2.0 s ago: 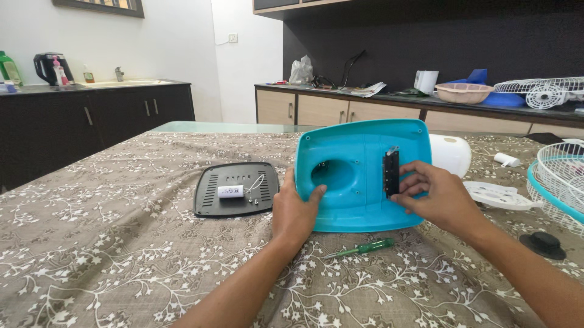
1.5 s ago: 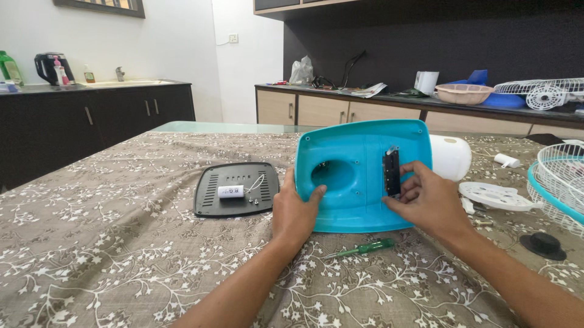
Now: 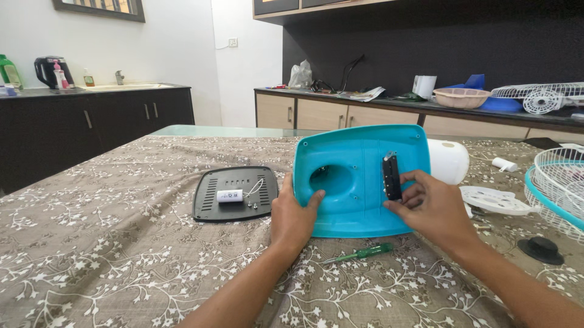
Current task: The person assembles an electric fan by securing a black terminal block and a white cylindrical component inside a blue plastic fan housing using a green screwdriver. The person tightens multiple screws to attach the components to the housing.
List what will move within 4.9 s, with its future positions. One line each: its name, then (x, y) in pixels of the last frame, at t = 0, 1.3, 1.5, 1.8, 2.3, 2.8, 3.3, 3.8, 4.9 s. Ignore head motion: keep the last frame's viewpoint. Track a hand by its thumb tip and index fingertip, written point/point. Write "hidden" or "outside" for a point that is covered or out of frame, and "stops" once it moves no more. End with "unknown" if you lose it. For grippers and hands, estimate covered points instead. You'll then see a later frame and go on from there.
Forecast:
left hand: (322, 193)/(301, 174) (323, 192)/(301, 173) (323, 177)/(282, 160) (366, 193)/(364, 182) (389, 204)/(385, 183) (386, 201)/(386, 180) (384, 190)/(381, 180) (387, 190)/(385, 178) (386, 188)/(385, 175)
right hand: (384, 206)/(402, 181) (389, 202)/(402, 189) (388, 202)/(402, 188) (388, 206)/(400, 191) (393, 206)/(400, 190) (392, 205)/(401, 189) (399, 210)/(398, 192) (402, 212)/(400, 192) (395, 208)/(400, 186)

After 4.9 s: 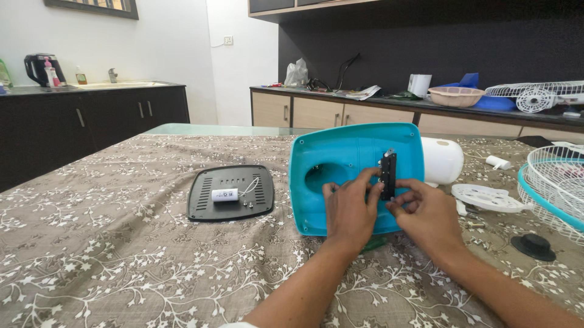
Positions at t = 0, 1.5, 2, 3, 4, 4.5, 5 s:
left hand: (382, 186)/(380, 173) (382, 186)/(380, 174) (384, 186)/(380, 174) (383, 187)/(377, 185) (381, 197)/(376, 183) (360, 158)/(358, 155) (251, 193)/(245, 188)
right hand: (390, 205)/(396, 184) (396, 208)/(399, 187) (392, 208)/(398, 189) (468, 197)/(466, 184) (480, 226)/(490, 230) (433, 200)/(441, 201) (420, 196)/(428, 199)

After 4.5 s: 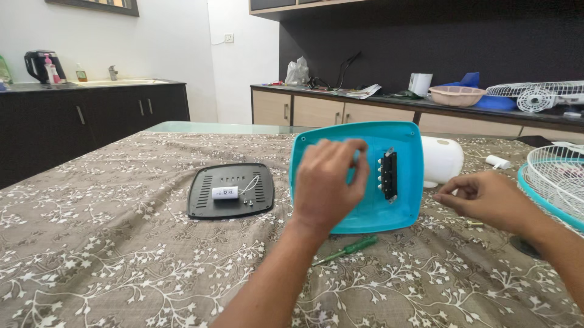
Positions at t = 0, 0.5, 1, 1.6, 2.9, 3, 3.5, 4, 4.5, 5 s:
small silver screw: hidden hidden hidden (335, 146) (355, 162) (365, 168) (381, 186) (382, 189) (396, 154) (394, 151)
left hand: (361, 157)/(360, 154) (251, 191)/(245, 187) (254, 188)/(248, 184) (330, 146)/(323, 148) (351, 162)/(342, 161) (363, 171)/(358, 164) (378, 188)/(376, 179) (378, 188)/(371, 173) (316, 150)/(282, 128) (310, 155)/(275, 144)
right hand: (435, 199)/(442, 201) (421, 196)/(429, 199) (428, 178)/(437, 190) (391, 198)/(392, 191) (393, 196)/(402, 166) (392, 192)/(404, 162) (387, 197)/(384, 177) (390, 197)/(389, 186) (404, 160)/(406, 156) (400, 156)/(401, 153)

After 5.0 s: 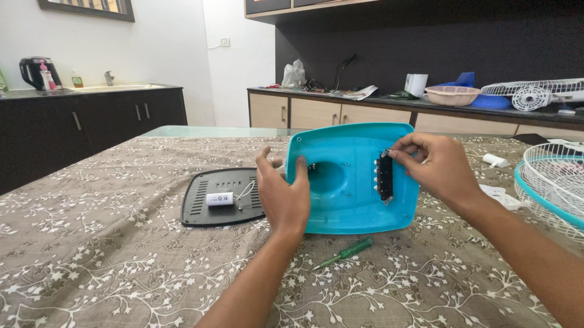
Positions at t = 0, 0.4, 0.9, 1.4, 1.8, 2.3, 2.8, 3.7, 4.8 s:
left hand: (302, 157)/(267, 146) (296, 157)/(293, 166) (302, 157)/(296, 160) (300, 157)/(296, 161) (299, 157)/(294, 162) (299, 157)/(297, 163) (285, 142)/(283, 159) (259, 144)/(273, 167) (270, 147)/(280, 168)
right hand: (393, 156)/(394, 153) (393, 155)/(392, 150) (393, 155)/(395, 152) (388, 154)/(391, 151) (404, 165)/(411, 163) (478, 226)/(479, 219) (474, 200)/(475, 203) (372, 286)/(356, 258) (353, 260)/(346, 247)

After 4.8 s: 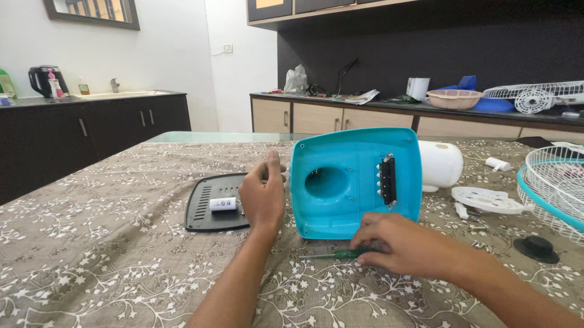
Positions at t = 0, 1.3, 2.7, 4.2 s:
green screwdriver: (342, 254) (431, 159) (374, 224) (419, 150)
left hand: (274, 152)/(284, 172) (279, 149)/(289, 168) (307, 163)/(281, 153) (308, 167)/(295, 164)
right hand: (357, 265)/(350, 251) (420, 157)/(430, 154) (364, 233)/(364, 221) (395, 156)/(394, 146)

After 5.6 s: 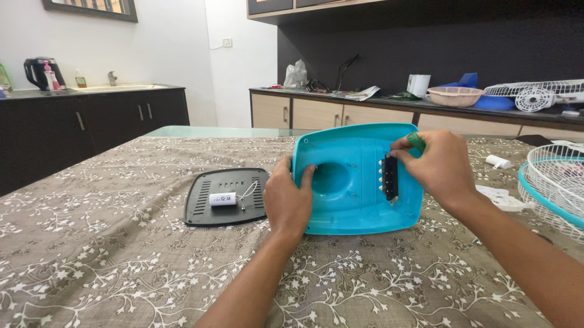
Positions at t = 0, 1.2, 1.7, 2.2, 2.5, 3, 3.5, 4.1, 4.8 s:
green screwdriver: (414, 141) (449, 153) (438, 156) (434, 159) (435, 158) (434, 158) (436, 158) (436, 157) (435, 150)
right hand: (394, 152)/(396, 146) (436, 143)/(439, 143) (423, 156)/(424, 148) (418, 158)/(420, 149) (420, 157)/(422, 148) (421, 157)/(422, 148) (422, 158)/(423, 148) (422, 157)/(423, 148) (419, 148)/(429, 148)

